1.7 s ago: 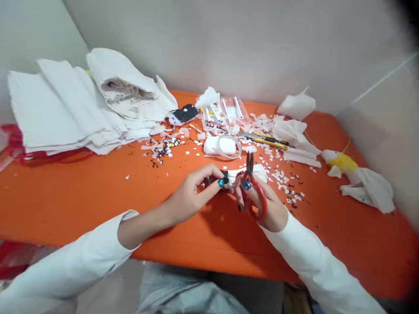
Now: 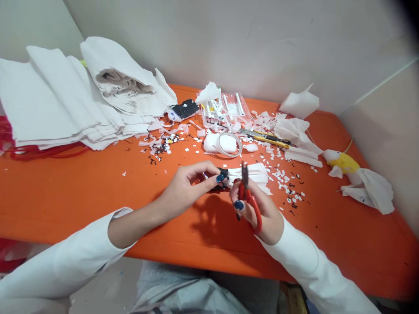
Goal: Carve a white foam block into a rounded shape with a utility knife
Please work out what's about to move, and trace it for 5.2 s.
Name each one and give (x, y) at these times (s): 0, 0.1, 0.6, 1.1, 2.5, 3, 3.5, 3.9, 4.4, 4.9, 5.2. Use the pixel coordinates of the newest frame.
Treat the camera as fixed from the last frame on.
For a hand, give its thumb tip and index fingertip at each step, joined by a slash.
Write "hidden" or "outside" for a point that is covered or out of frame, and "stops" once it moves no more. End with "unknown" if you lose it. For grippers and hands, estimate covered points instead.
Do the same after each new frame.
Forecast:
red-handled scissors: (245, 190) (255, 184) (261, 196) (252, 192) (236, 196) (232, 203) (231, 202) (246, 186) (255, 181) (252, 184) (253, 184)
left hand: (225, 179)/(221, 186) (226, 182)/(224, 188) (223, 206)/(228, 208) (225, 198)/(223, 203) (222, 181)/(217, 188) (219, 182)/(215, 188) (220, 182)/(216, 188) (220, 182)/(217, 189) (222, 196)/(223, 197) (225, 195)/(222, 200) (223, 190)/(219, 194)
right hand: (234, 200)/(234, 201) (235, 195)/(241, 189) (241, 197)/(250, 200) (233, 198)/(240, 195) (230, 196)/(227, 206) (226, 202)/(229, 217) (229, 202)/(228, 217) (242, 187)/(233, 199) (236, 191)/(243, 184) (231, 197)/(244, 190) (231, 200)/(244, 191)

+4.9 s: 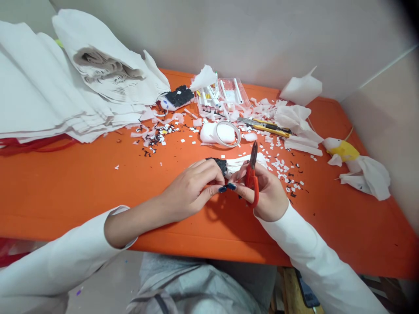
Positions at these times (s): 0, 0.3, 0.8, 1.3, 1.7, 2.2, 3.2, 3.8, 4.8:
red-handled scissors: (251, 174) (252, 174) (251, 173) (231, 195) (230, 195) (212, 178) (249, 128) (274, 151) (285, 153)
left hand: (223, 186)/(220, 191) (221, 181)/(217, 186) (222, 179)/(221, 182) (213, 172)/(211, 176) (214, 173)/(213, 178) (199, 155)/(198, 158) (190, 145)/(189, 150) (202, 158)/(201, 162) (207, 167)/(208, 156)
right hand: (230, 189)/(243, 181) (229, 191)/(243, 182) (229, 185)/(240, 179) (223, 197)/(228, 209) (223, 198)/(228, 209) (207, 174)/(214, 189) (243, 126)/(244, 138) (272, 149)/(271, 147) (247, 163)/(245, 169)

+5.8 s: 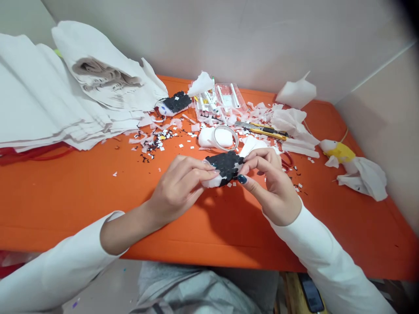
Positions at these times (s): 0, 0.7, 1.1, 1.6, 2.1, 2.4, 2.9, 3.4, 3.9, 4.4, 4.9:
black and white foam fish with long pleated tail: (234, 164) (231, 162) (232, 162) (233, 162) (233, 167) (233, 167) (234, 166) (237, 168) stops
left hand: (207, 180)/(215, 179) (215, 185)/(217, 183) (215, 189)/(221, 188) (209, 183)/(213, 180) (211, 190)/(215, 183) (209, 188)/(214, 185) (206, 187)/(211, 182) (206, 187)/(207, 180) (208, 184)/(206, 171) (202, 184)/(206, 185) (205, 186)/(209, 189)
right hand: (239, 175)/(240, 177) (233, 179)/(234, 181) (232, 179)/(235, 181) (236, 186)/(228, 175) (240, 187)/(226, 178) (237, 193)/(224, 179) (241, 193)/(232, 173) (249, 186)/(234, 175) (256, 182)/(249, 162) (252, 183)/(250, 175) (244, 183)/(241, 179)

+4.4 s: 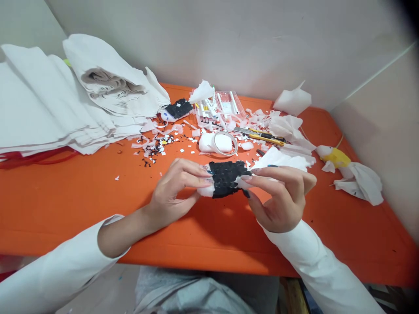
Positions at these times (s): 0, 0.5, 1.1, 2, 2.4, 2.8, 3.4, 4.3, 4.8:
black and white foam fish with long pleated tail: (239, 175) (238, 173) (236, 184) (232, 181) (234, 182) (235, 178) (234, 181) (224, 164) (227, 163)
left hand: (203, 188)/(207, 189) (205, 190)/(210, 193) (211, 194)/(214, 184) (210, 193)/(225, 181) (211, 193)/(216, 160) (211, 189)/(216, 159) (214, 184)/(216, 161) (201, 163)/(197, 143) (204, 166)/(198, 145)
right hand: (250, 187)/(249, 180) (243, 187)/(240, 183) (241, 200)/(226, 185) (242, 207)/(232, 179) (241, 201)/(229, 181) (245, 192)/(239, 164) (234, 191)/(232, 165) (240, 176)/(241, 158) (244, 172)/(259, 153)

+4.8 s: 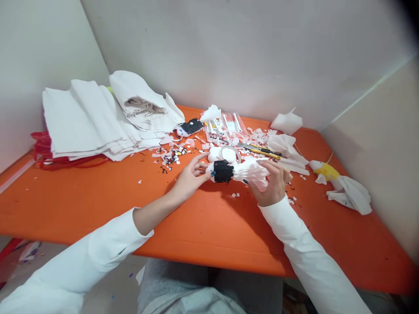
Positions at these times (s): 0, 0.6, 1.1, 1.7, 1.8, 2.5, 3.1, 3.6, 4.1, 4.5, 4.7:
black and white foam fish with long pleated tail: (233, 171) (237, 173) (242, 166) (237, 168) (235, 163) (217, 142) (236, 168) (237, 182) (236, 172) (237, 177) (241, 178)
left hand: (215, 173)/(209, 156) (216, 173)/(214, 161) (214, 182)/(221, 174) (216, 177)/(213, 164) (213, 170)/(209, 160) (200, 162)/(209, 161) (213, 174)/(212, 159) (219, 181)/(215, 161) (214, 179)/(213, 158) (215, 184)/(218, 163) (216, 183)/(218, 161)
right hand: (247, 179)/(259, 163) (278, 175)/(298, 161) (242, 182)/(255, 169) (248, 181)/(270, 170) (255, 181)/(279, 169) (264, 176)/(280, 167) (293, 178)/(309, 171) (243, 186)/(246, 169) (245, 174)/(241, 166) (242, 182)/(241, 168) (247, 180)/(244, 169)

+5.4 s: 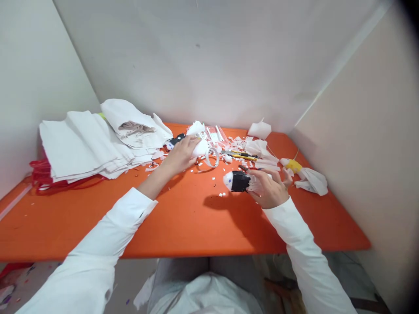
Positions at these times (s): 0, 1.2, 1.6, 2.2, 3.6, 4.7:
red-handled scissors: (256, 176) (256, 176) (256, 176) (256, 176) (264, 160) (252, 173)
white foam block: (199, 148) (203, 160) (212, 168) (209, 182) (214, 187) (216, 189)
thin tape roll: (212, 157) (209, 165) (207, 164) (203, 162) (203, 162) (208, 160)
left hand: (196, 158)/(201, 141) (204, 172)/(201, 154) (210, 178)/(205, 156) (204, 192)/(208, 170) (207, 199)/(210, 179) (205, 166)/(207, 167)

